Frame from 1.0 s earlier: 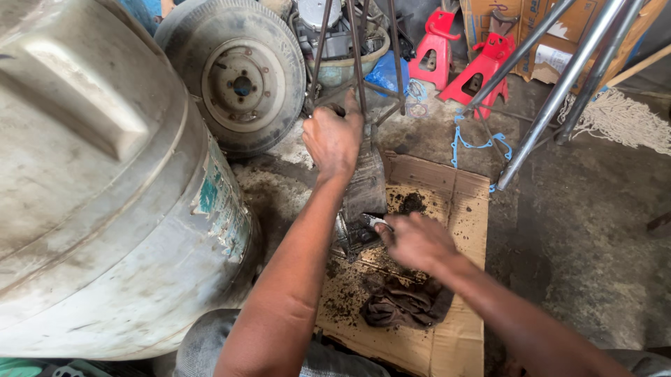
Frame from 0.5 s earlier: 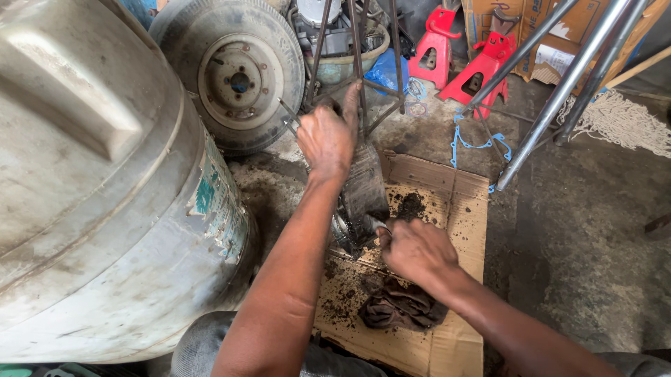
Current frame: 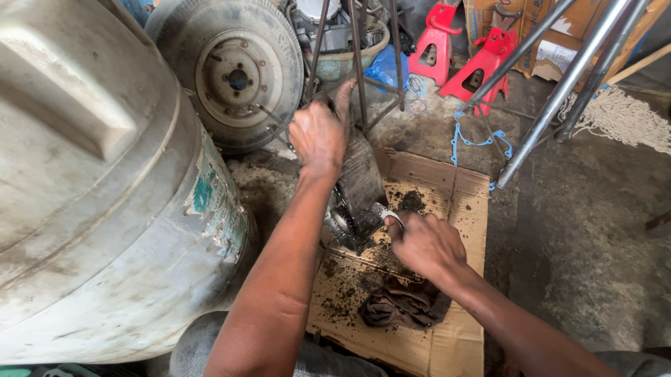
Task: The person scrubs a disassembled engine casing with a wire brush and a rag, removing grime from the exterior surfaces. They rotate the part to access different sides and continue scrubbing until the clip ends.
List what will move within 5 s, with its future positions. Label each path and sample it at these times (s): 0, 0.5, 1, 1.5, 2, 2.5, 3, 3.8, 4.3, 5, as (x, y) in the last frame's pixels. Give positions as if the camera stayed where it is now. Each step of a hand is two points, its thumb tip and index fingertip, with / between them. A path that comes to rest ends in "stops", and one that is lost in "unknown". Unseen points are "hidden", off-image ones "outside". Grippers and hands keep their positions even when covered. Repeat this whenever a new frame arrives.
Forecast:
small wire brush: (390, 216) (374, 223) (386, 210) (370, 243) (389, 210) (377, 227) (376, 198) (391, 185) (390, 191) (398, 184)
left hand: (355, 85)/(331, 116) (376, 101)/(343, 107) (372, 104)/(340, 116) (375, 102)/(343, 107) (377, 102)/(345, 103) (376, 102)/(338, 117) (375, 103)/(338, 125) (377, 105)/(340, 117) (379, 107)/(343, 120) (384, 106)/(346, 125)
right hand: (396, 221)/(406, 223) (382, 232)/(382, 224) (390, 213)/(400, 212) (393, 247)/(395, 244) (413, 218)/(398, 215) (384, 225)/(384, 231) (386, 204)/(386, 194) (396, 196)/(407, 185) (404, 207)/(408, 195) (414, 200)/(411, 182)

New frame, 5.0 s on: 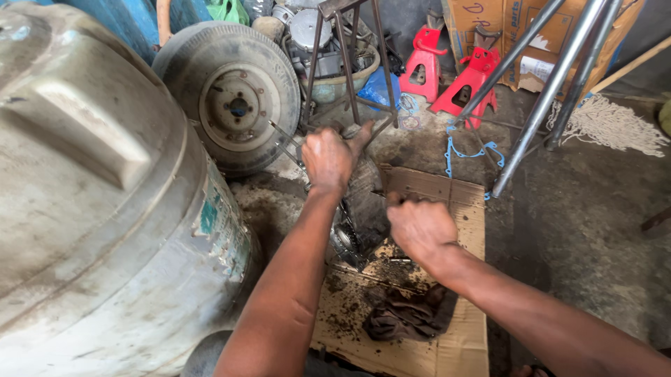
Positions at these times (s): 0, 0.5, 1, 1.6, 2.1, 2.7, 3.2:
small wire brush: (390, 197) (380, 223) (388, 205) (384, 191) (367, 193) (402, 180) (385, 195)
left hand: (372, 125)/(338, 144) (371, 124)/(340, 136) (369, 124)/(336, 142) (369, 128)/(337, 146) (375, 131)/(354, 140) (379, 134)/(350, 141) (364, 121)/(345, 123)
right hand: (406, 211)/(402, 194) (404, 230)/(402, 219) (399, 213)/(399, 201) (408, 210)/(403, 195) (400, 199)/(383, 194) (438, 203)/(416, 173) (399, 211)/(398, 208)

